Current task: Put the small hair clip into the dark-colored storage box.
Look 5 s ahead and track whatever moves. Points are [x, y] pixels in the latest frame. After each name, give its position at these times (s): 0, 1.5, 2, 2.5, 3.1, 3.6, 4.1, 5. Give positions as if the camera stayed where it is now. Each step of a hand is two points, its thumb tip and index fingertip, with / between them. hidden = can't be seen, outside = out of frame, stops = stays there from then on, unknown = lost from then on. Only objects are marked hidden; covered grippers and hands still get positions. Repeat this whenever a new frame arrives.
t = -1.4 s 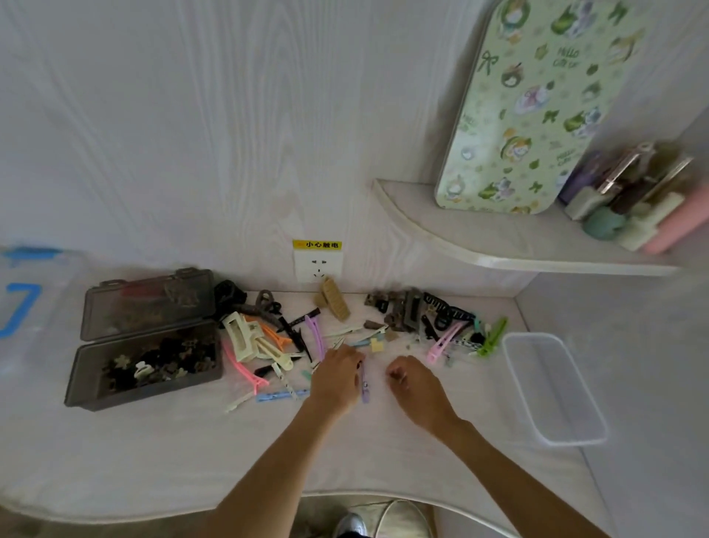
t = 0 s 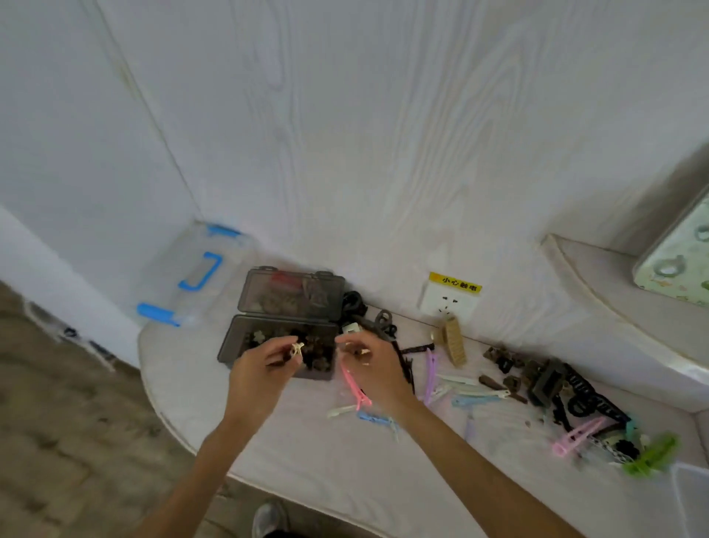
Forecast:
small cream hair clip: [297, 349] [309, 359] stops
small black hair clip: hidden hidden hidden [502, 363] [497, 368] [489, 362] [440, 332] [321, 351]
small brown hair clip: hidden hidden hidden [541, 379] [520, 370] [522, 375] [483, 349] hidden
left hand: [299, 357]/[299, 341] [304, 349]/[301, 344] [463, 354]/[466, 352] [489, 362]/[498, 337] [502, 378]/[504, 362] [495, 372]/[492, 357] [443, 347]/[445, 327] [336, 353]/[346, 339]
right hand: [342, 354]/[336, 343] [360, 358]/[336, 337] [526, 389]/[513, 368] [569, 414]/[579, 412] [534, 374]/[529, 362] [510, 381]/[514, 366] [461, 357]/[475, 346] [398, 381]/[378, 373]

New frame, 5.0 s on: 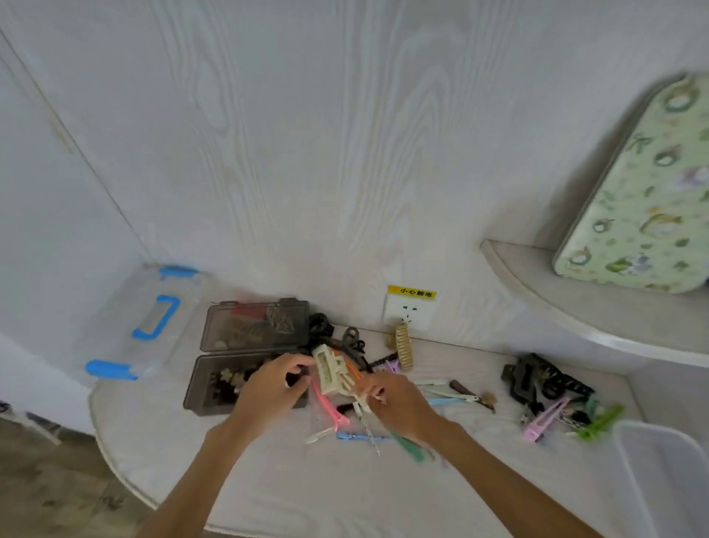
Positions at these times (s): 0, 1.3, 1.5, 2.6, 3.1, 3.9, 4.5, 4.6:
small black hair clip: hidden hidden hidden [618, 408] [519, 382] hidden hidden hidden
small beige hair clip: hidden hidden hidden hidden [458, 357] [281, 386] hidden hidden
large gray rectangular claw clip: [523, 379] [520, 364] [492, 356] [477, 359] stops
left hand: [310, 377]/[318, 362] [515, 384]/[525, 371] [485, 374]/[490, 367] [542, 380]/[546, 384] [476, 362]/[481, 362] [285, 391]/[301, 371] [352, 359]/[357, 349] [353, 358]/[355, 351]
right hand: [374, 394]/[354, 390] [595, 428]/[586, 402] [588, 414]/[585, 394] [621, 410]/[619, 398] [521, 383]/[515, 374] [324, 380]/[311, 372] [407, 394]/[410, 381] [417, 391]/[416, 375]

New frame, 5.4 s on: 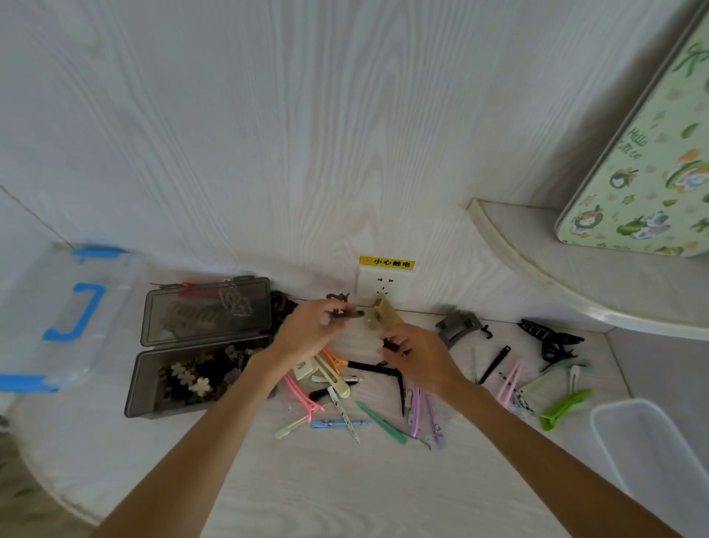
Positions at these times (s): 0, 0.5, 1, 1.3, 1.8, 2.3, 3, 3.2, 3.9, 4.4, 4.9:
dark translucent hinged storage box: [199, 351] [199, 351] [199, 351] [199, 351] [199, 351] [207, 353] [204, 416] [198, 421] [193, 423] [193, 423] [199, 436]
small black hair clip: [391, 346] [250, 342] hidden hidden hidden hidden hidden hidden hidden hidden hidden
large black claw clip: [281, 305] [281, 305] [281, 305] [281, 305] [281, 305] [281, 305] [266, 341] [273, 338] [312, 330] hidden hidden
large cream rectangular claw clip: [296, 349] [296, 349] [296, 349] [296, 349] [305, 350] hidden hidden hidden [343, 387] stops
large beige toothed claw clip: hidden hidden hidden hidden hidden hidden [177, 322] [177, 322] [197, 324] [223, 320] [245, 311]
silver wire claw clip: [235, 301] [235, 301] [235, 301] [235, 301] [235, 301] [235, 301] [235, 301] [235, 301] [235, 301] [273, 326] [301, 336]
left hand: [351, 320]/[357, 307] [264, 354]/[261, 336] [294, 426]/[308, 394] [332, 393]/[330, 369] [233, 368]/[245, 353] [141, 369]/[145, 348] [165, 358]/[165, 356] [252, 376]/[256, 328] [202, 326]/[207, 309] [213, 335]/[215, 315] [165, 377]/[179, 368]
right hand: [379, 348]/[379, 336] [253, 328]/[254, 344] [390, 397]/[398, 365] [407, 405]/[419, 355] [322, 365]/[314, 348] [261, 339]/[273, 318] [281, 333]/[268, 317] [289, 342]/[265, 315] [317, 319]/[298, 304] [281, 320]/[278, 315] [314, 316]/[315, 308]

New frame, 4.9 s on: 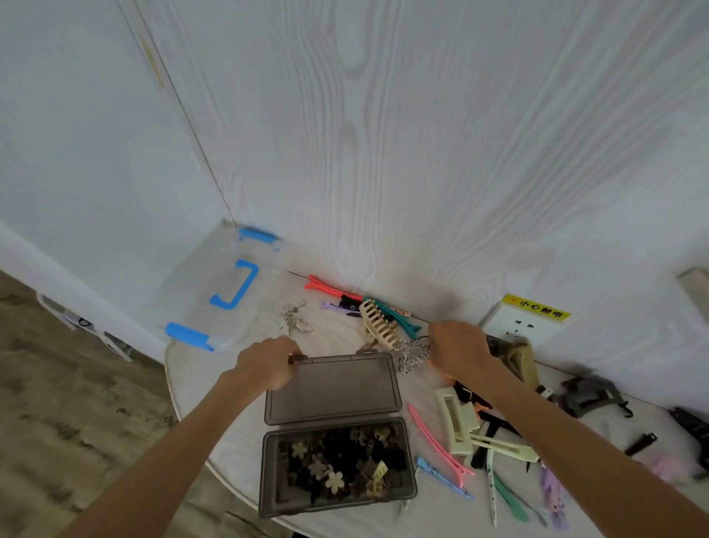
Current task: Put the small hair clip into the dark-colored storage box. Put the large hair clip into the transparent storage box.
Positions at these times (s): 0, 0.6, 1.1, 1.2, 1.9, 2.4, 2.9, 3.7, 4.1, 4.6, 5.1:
dark translucent hinged storage box: [337, 435] [336, 340] [333, 332] stops
transparent storage box with blue latches: [227, 288] [227, 288] [227, 288] [227, 288] [182, 349] [382, 387] outside [600, 522] [611, 526] [619, 535] outside
transparent lid with blue handle: [232, 284] [232, 284] [232, 284] [232, 284] [175, 335] [380, 363] outside [582, 489] [587, 491] [590, 495] [598, 489]
silver wire claw clip: [413, 355] [423, 344] hidden hidden hidden hidden [415, 344] stops
left hand: [291, 362]/[300, 355] [298, 298]/[300, 270] [209, 317]/[159, 292] [198, 326]/[143, 317] [94, 372]/[104, 374] [305, 382]/[298, 375] outside [544, 472]/[522, 448] [529, 450]/[515, 439] [552, 472]/[531, 457] [548, 497]/[532, 441]
right hand: [435, 341]/[434, 331] [443, 347]/[428, 331] [349, 326]/[328, 307] [308, 315]/[289, 290] [213, 270]/[217, 259] [468, 340]/[453, 325] outside [708, 515]/[699, 516] [705, 528]/outside [686, 532]/outside outside

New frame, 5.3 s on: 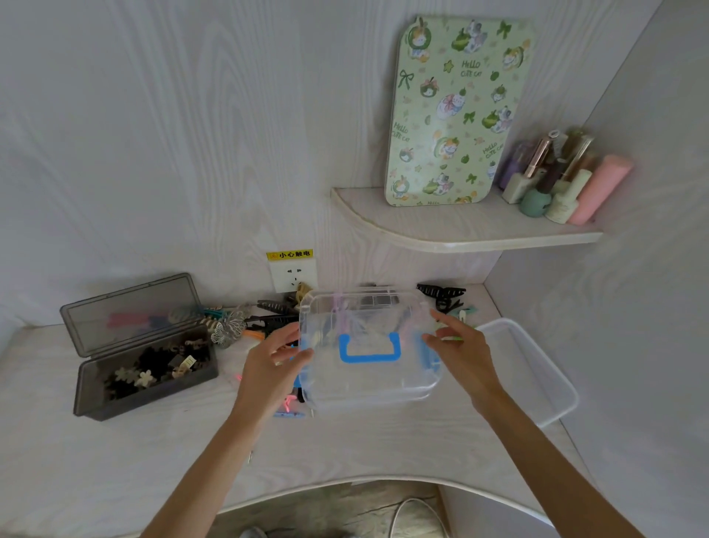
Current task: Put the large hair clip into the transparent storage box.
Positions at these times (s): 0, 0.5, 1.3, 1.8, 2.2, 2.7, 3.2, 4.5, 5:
transparent lid with blue handle: [369, 342] [506, 347] [450, 324] [439, 320] stops
large gray rectangular claw clip: [379, 295] [379, 295] [379, 295] [376, 301] [373, 305] [364, 288] [383, 367] [361, 386] [361, 386]
large black claw clip: [273, 326] [273, 326] [273, 326] [273, 326] [285, 324] [283, 316] [349, 358] [337, 384] [337, 384]
large tan claw clip: [305, 295] [305, 295] [305, 295] [305, 295] [305, 295] [305, 295] [305, 295] [307, 298] [298, 308]
left hand: [311, 349]/[303, 323] [466, 326]/[457, 296] [313, 333]/[309, 319] [263, 341]/[272, 324] [272, 325]/[280, 305] [290, 323]/[277, 310] [362, 328]/[348, 324] [246, 353]/[247, 339] [277, 381]/[258, 326]
right hand: [425, 334]/[429, 310] [551, 366]/[585, 332] [445, 348]/[441, 324] [352, 294]/[348, 289] [377, 289]/[371, 285] [379, 294]/[383, 287] [369, 346]/[381, 340] [306, 317]/[315, 309] [283, 325]/[305, 306]

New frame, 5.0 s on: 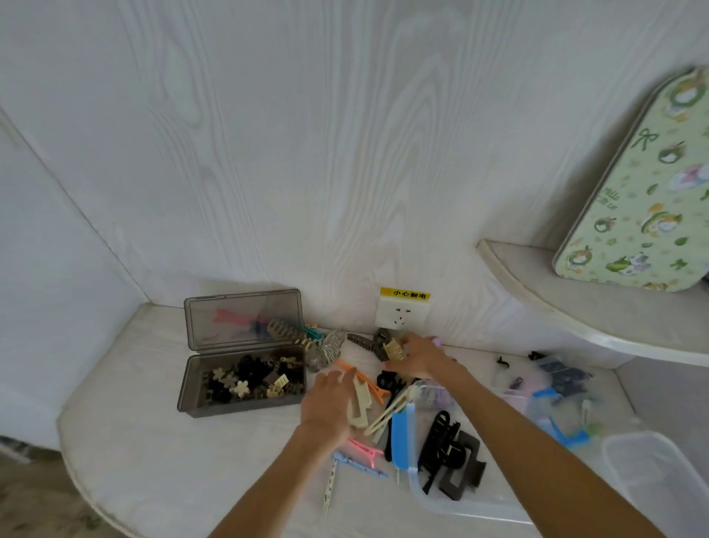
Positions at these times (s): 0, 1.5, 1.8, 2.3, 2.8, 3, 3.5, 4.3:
dark translucent hinged storage box: [244, 355] [244, 355] [244, 355] [244, 355] [244, 355] [228, 351] [148, 363] [159, 376]
large cream rectangular claw clip: [359, 399] [443, 432] [437, 436] stops
large tan claw clip: [395, 349] [495, 461] [503, 470] [500, 469] stops
large gray looped claw clip: [371, 342] [371, 342] [371, 342] [371, 343] [374, 336] [377, 341] [350, 341] [505, 371]
large beige toothed claw clip: [286, 331] [286, 331] [286, 331] [286, 331] [286, 331] [286, 331] [286, 331] [351, 335]
left hand: [365, 428]/[353, 360] [469, 458]/[458, 387] [353, 391]/[357, 367] [328, 428]/[346, 412] [333, 379]/[338, 361] [294, 381]/[294, 359] [255, 345]/[251, 339] [355, 340]/[351, 342]
right hand: [379, 365]/[401, 347] [500, 430]/[497, 420] [494, 439]/[496, 433] [379, 353]/[386, 355] [382, 334]/[387, 339] [385, 336]/[391, 341] [355, 334]/[363, 339] [510, 388]/[514, 376]

